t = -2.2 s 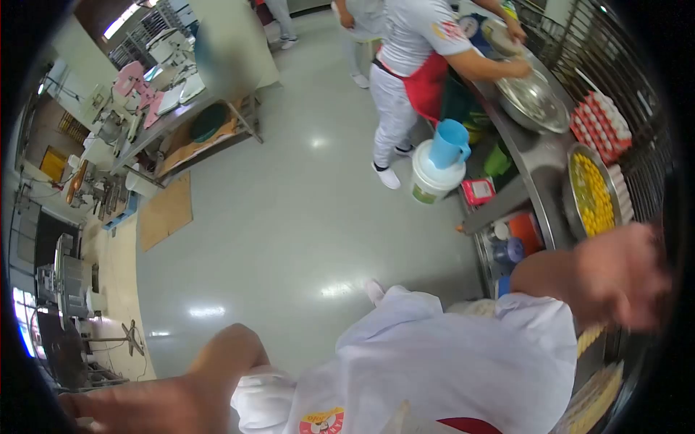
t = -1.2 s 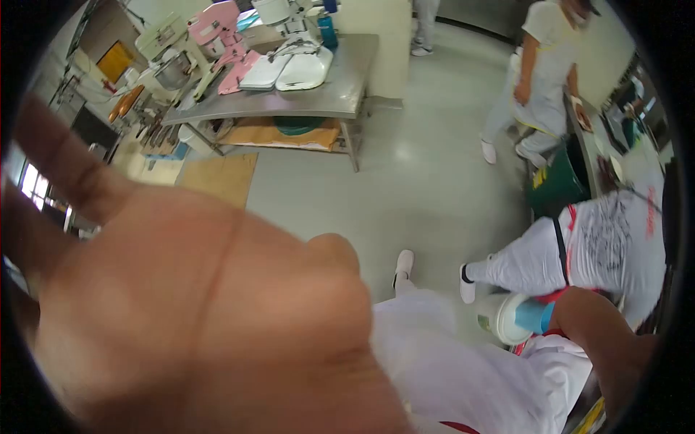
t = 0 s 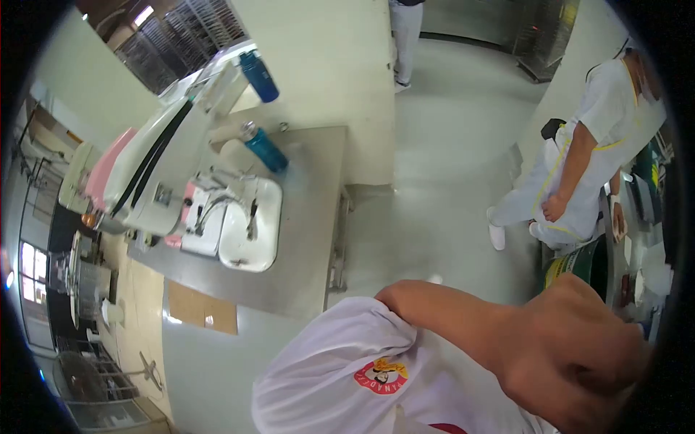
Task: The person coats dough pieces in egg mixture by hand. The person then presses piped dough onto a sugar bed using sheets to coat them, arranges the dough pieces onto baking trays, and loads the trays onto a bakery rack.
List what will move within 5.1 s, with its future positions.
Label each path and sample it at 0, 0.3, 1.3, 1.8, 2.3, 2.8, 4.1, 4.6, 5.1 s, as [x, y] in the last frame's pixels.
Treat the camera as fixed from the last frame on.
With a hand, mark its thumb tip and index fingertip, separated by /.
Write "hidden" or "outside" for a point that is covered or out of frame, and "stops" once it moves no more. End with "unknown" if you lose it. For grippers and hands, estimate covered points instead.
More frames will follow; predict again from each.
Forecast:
left hand: [621, 380]/[622, 367] [640, 166]/[635, 160] outside outside outside outside [311, 84]/[312, 86] [286, 95]/[288, 97] [277, 95]/[278, 98]
right hand: outside [596, 141]/[623, 117] outside outside outside [413, 6]/[410, 4] [383, 73]/[383, 74] [363, 73]/[361, 73] [346, 79]/[344, 80]

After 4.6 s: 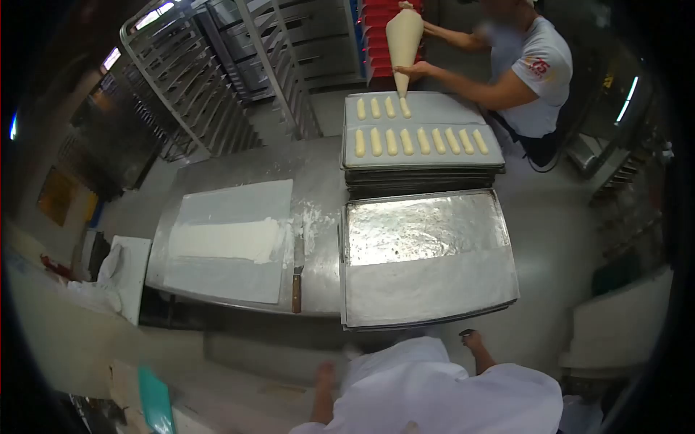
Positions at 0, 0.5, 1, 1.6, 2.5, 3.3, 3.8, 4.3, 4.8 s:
left hand: [326, 363]/[329, 362] [310, 361]/[312, 360] [310, 340]/[313, 341] [317, 345]/[322, 345] [324, 343]/[327, 341] [327, 345]/[330, 342] [331, 341]/[332, 340] [330, 343]/[332, 342] [316, 351]/[318, 350]
right hand: [463, 338]/[459, 334] [437, 356]/[432, 352] [430, 352]/[427, 350] [436, 357]/[433, 354] [443, 360]/[440, 355] [441, 361]/[439, 356] stops

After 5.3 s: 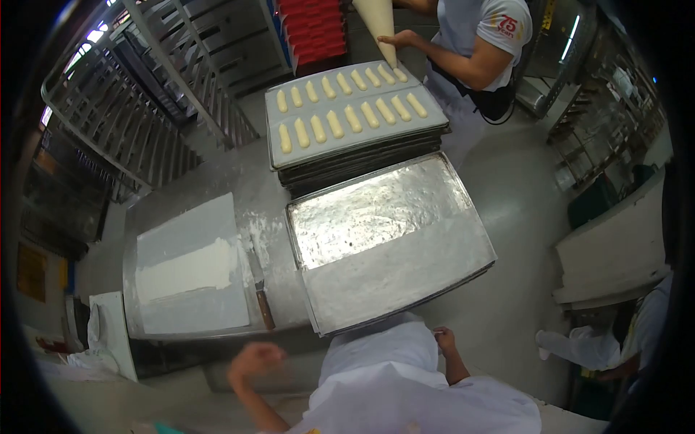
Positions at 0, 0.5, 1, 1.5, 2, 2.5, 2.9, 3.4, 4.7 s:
metal baking tray: [351, 107] [351, 107] [351, 107] [351, 107] [351, 107] [351, 107] [309, 107] [183, 198] [175, 204]
sheet with a row of piped dough: [343, 85] [343, 85] [343, 85] [343, 85] [343, 85] [343, 85] [343, 85] [343, 85] [170, 184]
left hand: [278, 357]/[281, 357] [271, 177]/[276, 172] [274, 163]/[280, 168] [278, 162]/[281, 171] [272, 149]/[276, 156] [271, 150]/[275, 158] [212, 189]/[219, 199] [123, 268]/[127, 276] [137, 195]/[141, 197]
right hand: [438, 336]/[433, 331] [443, 327]/[439, 322] [495, 261]/[495, 254] [400, 160]/[396, 154] [389, 138]/[382, 137] [378, 107]/[371, 104] [314, 136]/[313, 129] [161, 239]/[168, 225] [207, 148]/[207, 144]

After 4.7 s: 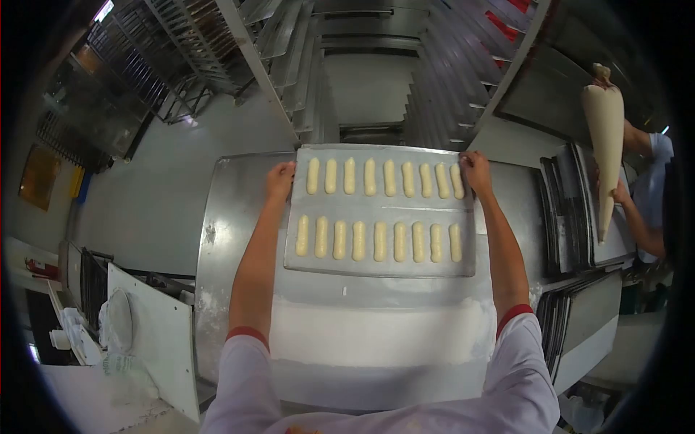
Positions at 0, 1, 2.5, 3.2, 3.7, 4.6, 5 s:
sheet with a row of piped dough: [382, 178] [387, 181] [354, 344] stops
left hand: [292, 163]/[293, 167] [290, 166]/[288, 168] [260, 345]/[257, 345] [259, 331]/[256, 330] [258, 330]/[255, 328] [254, 335]/[251, 333] [261, 331]/[258, 329]
right hand: [465, 160]/[464, 154] [481, 171]/[480, 170] [451, 353]/[453, 349] [455, 336]/[457, 338] [454, 337]/[456, 339] [462, 345]/[463, 346] [455, 339]/[457, 342]

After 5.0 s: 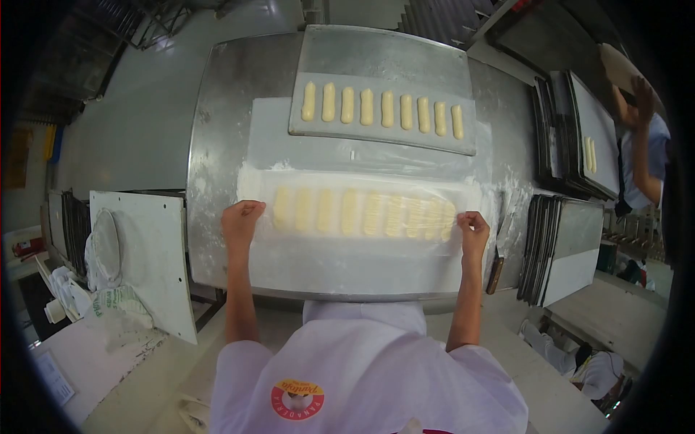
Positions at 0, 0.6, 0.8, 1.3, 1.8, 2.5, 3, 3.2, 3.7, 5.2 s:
sheet with a row of piped dough: [364, 214] [363, 213] [364, 216] [383, 154] [387, 51] stops
sheet with a row of piped dough: [383, 110] [383, 110] [383, 110] [383, 110] [383, 110] [387, 110] [391, 113] [387, 148] [365, 197] [363, 216]
left hand: [262, 206]/[259, 206] [266, 185]/[258, 181] [260, 195]/[253, 193] [241, 112]/[230, 115] [301, 51]/[297, 47] [299, 76]/[296, 73] [281, 94]/[280, 94] [257, 138]/[255, 135] [244, 213]/[241, 209] [251, 211]/[248, 212]
right hand: [460, 216]/[462, 219] [464, 197]/[466, 199] [468, 208]/[469, 209] [514, 149]/[515, 150] [472, 78]/[473, 76] [473, 100]/[473, 99] [494, 124]/[494, 122] [506, 162]/[507, 160] [486, 222]/[487, 221] [481, 209]/[481, 209]

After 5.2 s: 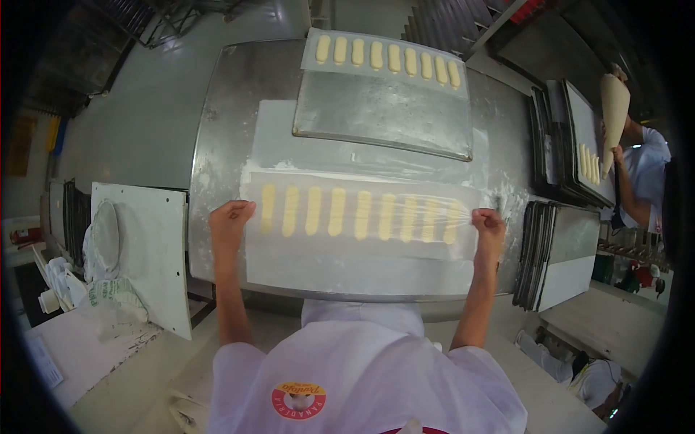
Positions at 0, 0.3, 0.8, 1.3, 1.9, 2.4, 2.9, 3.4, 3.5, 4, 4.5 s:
metal baking tray: [384, 93] [384, 93] [384, 93] [384, 93] [384, 93] [384, 93] [384, 93] [384, 93] [384, 93] [392, 76] [389, 51]
sheet with a row of piped dough: [362, 214] [358, 213] [361, 210] [358, 208] [360, 207] [361, 209] [383, 198] [387, 116] [386, 115] [397, 98] [397, 98]
left hand: [253, 205]/[250, 206] [262, 205]/[256, 206] [266, 202]/[261, 204] [263, 200]/[260, 202] [263, 200]/[258, 200] [264, 186]/[258, 184] [248, 175]/[238, 181] [290, 113]/[286, 109] [298, 128]/[293, 121] [305, 110]/[303, 106] [314, 80]/[311, 77]
right hand: [476, 211]/[476, 211] [458, 217]/[459, 218] [458, 213]/[458, 215] [458, 212]/[459, 213] [457, 213]/[458, 216] [463, 200]/[463, 202] [501, 201]/[502, 205] [475, 151]/[474, 150] [471, 158]/[474, 152] [482, 141]/[482, 132] [481, 102]/[483, 101]

